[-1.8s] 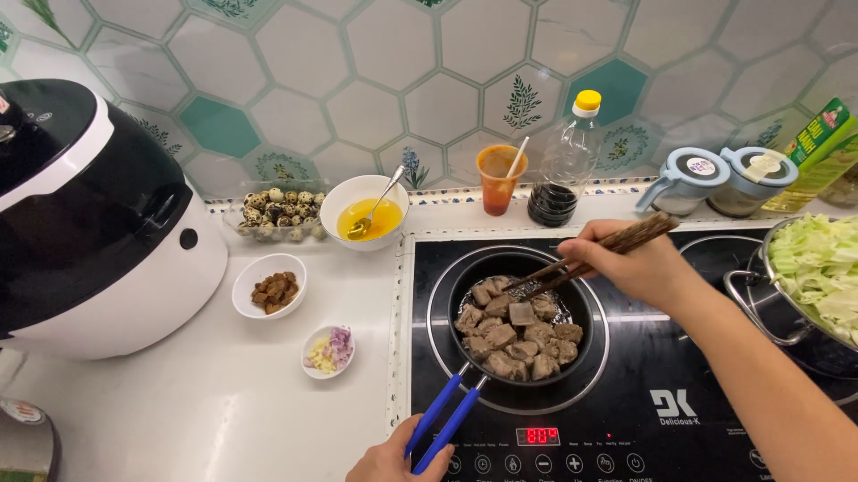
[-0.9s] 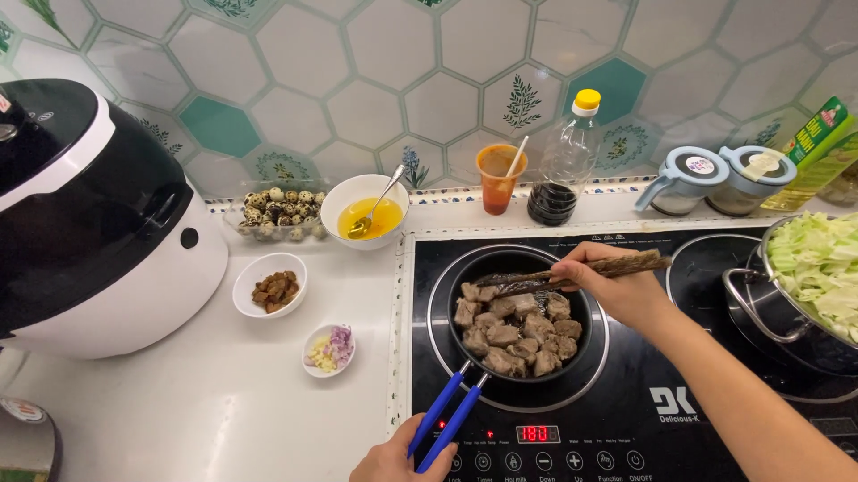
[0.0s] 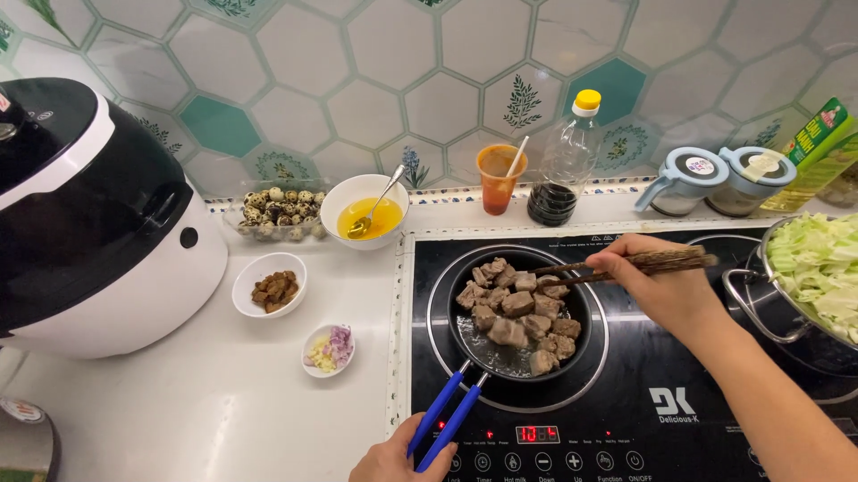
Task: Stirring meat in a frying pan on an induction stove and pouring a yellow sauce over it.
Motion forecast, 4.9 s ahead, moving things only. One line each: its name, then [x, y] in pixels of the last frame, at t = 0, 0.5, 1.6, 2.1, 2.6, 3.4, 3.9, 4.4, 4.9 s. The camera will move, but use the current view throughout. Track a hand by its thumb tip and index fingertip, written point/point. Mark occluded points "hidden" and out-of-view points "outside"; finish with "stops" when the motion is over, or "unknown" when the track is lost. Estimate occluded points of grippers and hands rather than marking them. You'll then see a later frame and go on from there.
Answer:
wooden chopsticks: [622, 268] [576, 324] [550, 317] [593, 273] [570, 295] [567, 322] [558, 317] [567, 297] [561, 348]
right hand: [600, 257]/[593, 266] [550, 320]/[550, 332] [521, 313]/[520, 324] [567, 264]/[571, 279] [551, 293]/[548, 298] [527, 327]/[524, 331] [537, 320]/[529, 318] [571, 259]/[556, 294] [519, 357]/[516, 343]

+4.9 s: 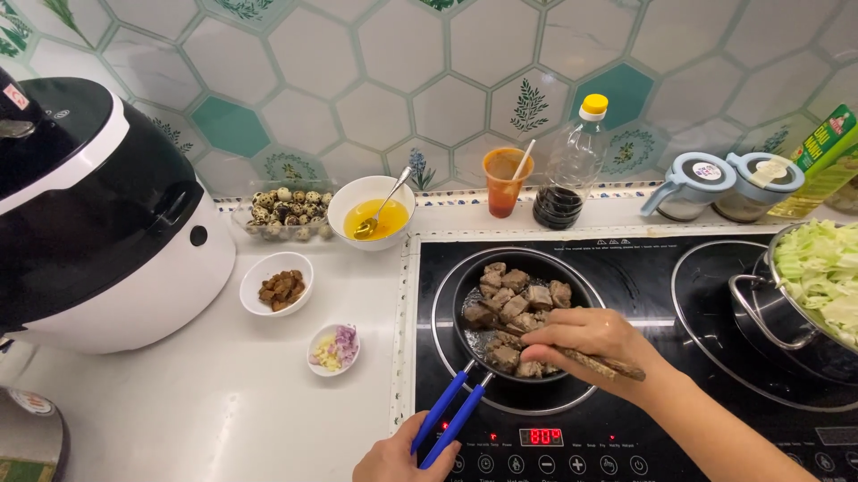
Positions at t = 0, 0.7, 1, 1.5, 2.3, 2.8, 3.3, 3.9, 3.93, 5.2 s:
wooden chopsticks: [570, 353] [577, 292] [573, 305] [568, 315] [575, 307] [580, 301] [576, 326] [630, 257] [627, 254] [626, 301]
right hand: [527, 361]/[524, 347] [555, 294]/[545, 293] [547, 306]/[544, 311] [541, 312]/[546, 327] [552, 299]/[548, 311] [553, 301]/[545, 301] [551, 316]/[545, 334] [630, 223]/[601, 254] [618, 228]/[600, 252] [600, 286]/[617, 309]

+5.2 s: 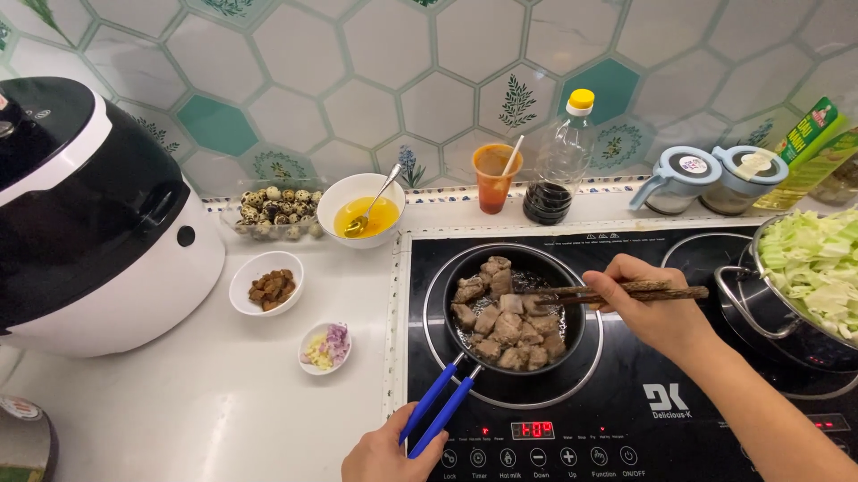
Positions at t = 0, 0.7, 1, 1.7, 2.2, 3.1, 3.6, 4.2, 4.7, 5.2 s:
wooden chopsticks: [614, 293] [634, 283] [623, 298] [621, 299] [634, 283] [629, 294] [617, 315] [592, 346] [622, 305] [600, 289]
right hand: [588, 279]/[606, 301] [609, 277]/[608, 282] [598, 286]/[609, 304] [592, 300]/[594, 297] [613, 268]/[617, 285] [593, 279]/[619, 304] [594, 288]/[609, 319] [597, 350]/[595, 350] [606, 313]/[601, 310] [597, 269]/[600, 286]

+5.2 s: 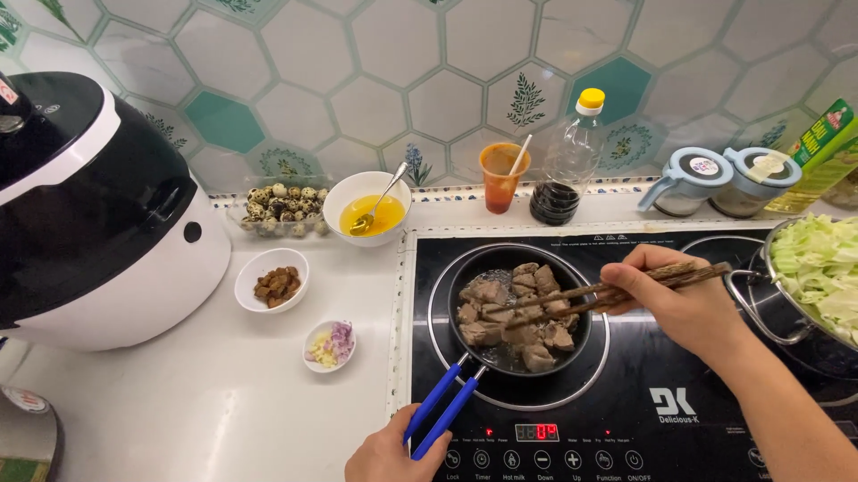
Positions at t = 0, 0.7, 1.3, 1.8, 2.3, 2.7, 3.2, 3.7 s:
wooden chopsticks: [609, 292] [617, 269] [567, 333] [601, 274] [574, 327] [635, 279] [584, 338] [637, 288]
right hand: [607, 272]/[610, 289] [605, 261]/[603, 264] [555, 335]/[550, 339] [591, 264]/[593, 277] [564, 326]/[563, 335] [625, 265]/[628, 283] [575, 331]/[577, 344] [620, 265]/[637, 295]

